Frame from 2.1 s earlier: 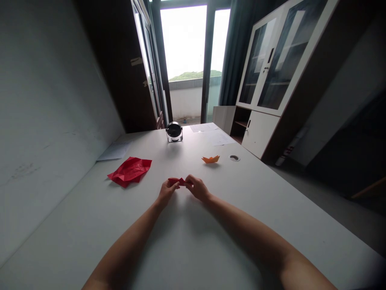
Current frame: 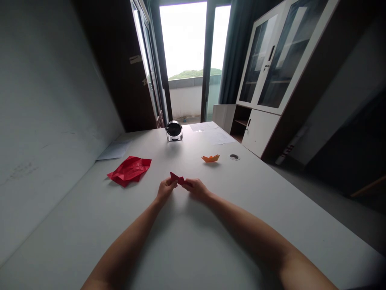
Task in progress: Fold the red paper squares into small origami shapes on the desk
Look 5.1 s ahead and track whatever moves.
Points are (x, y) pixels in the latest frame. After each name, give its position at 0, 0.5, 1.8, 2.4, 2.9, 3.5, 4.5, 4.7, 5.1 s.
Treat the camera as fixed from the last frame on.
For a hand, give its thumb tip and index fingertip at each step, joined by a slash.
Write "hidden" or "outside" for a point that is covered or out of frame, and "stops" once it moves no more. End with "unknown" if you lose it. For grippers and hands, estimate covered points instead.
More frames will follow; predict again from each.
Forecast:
red origami boat: (180, 180) (179, 180) (178, 182) (178, 182) (178, 182) (197, 169) (218, 162) stops
orange origami boat: (210, 159) (210, 159) (210, 159) (210, 159) (210, 159) (210, 159) (219, 157) stops
left hand: (178, 182)/(179, 181) (178, 181)/(179, 183) (169, 176)/(170, 184) (168, 176)/(169, 183) (168, 177)/(170, 182) (168, 177)/(170, 181) (138, 179)/(133, 173) (141, 178)/(131, 174) (131, 177)/(130, 174)
right hand: (183, 186)/(188, 189) (183, 185)/(186, 189) (184, 188)/(187, 190) (184, 188)/(186, 190) (184, 188)/(187, 190) (202, 172)/(203, 174) (218, 165)/(221, 167) (222, 162)/(225, 164) (215, 162)/(216, 164)

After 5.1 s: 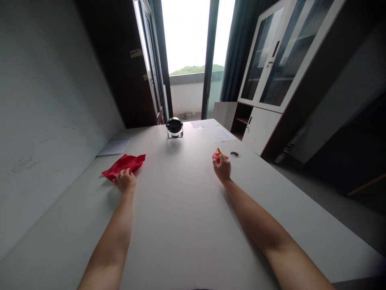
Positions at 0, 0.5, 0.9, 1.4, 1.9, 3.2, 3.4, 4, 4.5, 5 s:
creased red paper square: (128, 165) (171, 169) (175, 170) (178, 172) (179, 174) (181, 181) stops
left hand: (131, 173)/(130, 170) (171, 181)/(176, 179) (174, 184)/(178, 181) (171, 182)/(173, 179) (163, 181)/(169, 181) (169, 177)/(171, 176) (168, 174)/(168, 174) (169, 178)/(170, 170) (177, 184)/(182, 182) (176, 185)/(179, 178)
right hand: (215, 159)/(216, 161) (195, 176)/(191, 168) (193, 180)/(188, 173) (192, 181)/(189, 177) (198, 178)/(192, 180) (192, 180)/(192, 178) (193, 176)/(193, 176) (195, 173)/(194, 173) (197, 173)/(195, 165) (188, 181)/(186, 173)

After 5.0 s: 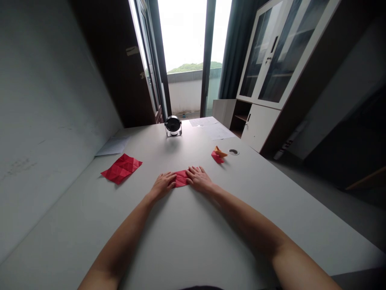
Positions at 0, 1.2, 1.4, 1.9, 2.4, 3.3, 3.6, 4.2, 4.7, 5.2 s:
left hand: (175, 183)/(178, 176) (177, 184)/(176, 174) (175, 182)/(173, 172) (174, 181)/(172, 172) (173, 181)/(175, 174) (177, 184)/(180, 176) (177, 184)/(179, 175) stops
right hand: (187, 179)/(185, 172) (185, 183)/(182, 175) (185, 184)/(180, 180) (186, 184)/(180, 182) (189, 178)/(185, 176) stops

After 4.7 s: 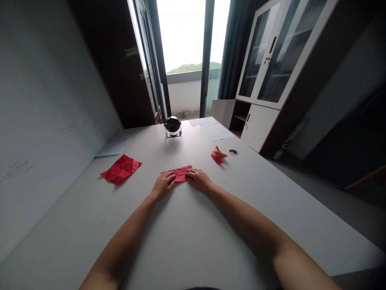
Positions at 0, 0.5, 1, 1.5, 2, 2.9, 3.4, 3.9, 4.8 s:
right hand: (188, 179)/(185, 176) (188, 179)/(184, 177) (188, 179)/(184, 176) (188, 179)/(184, 177) (189, 178)/(186, 174) (192, 173)/(188, 168) (191, 174)/(187, 166) (188, 179)/(183, 177) (187, 181)/(184, 182)

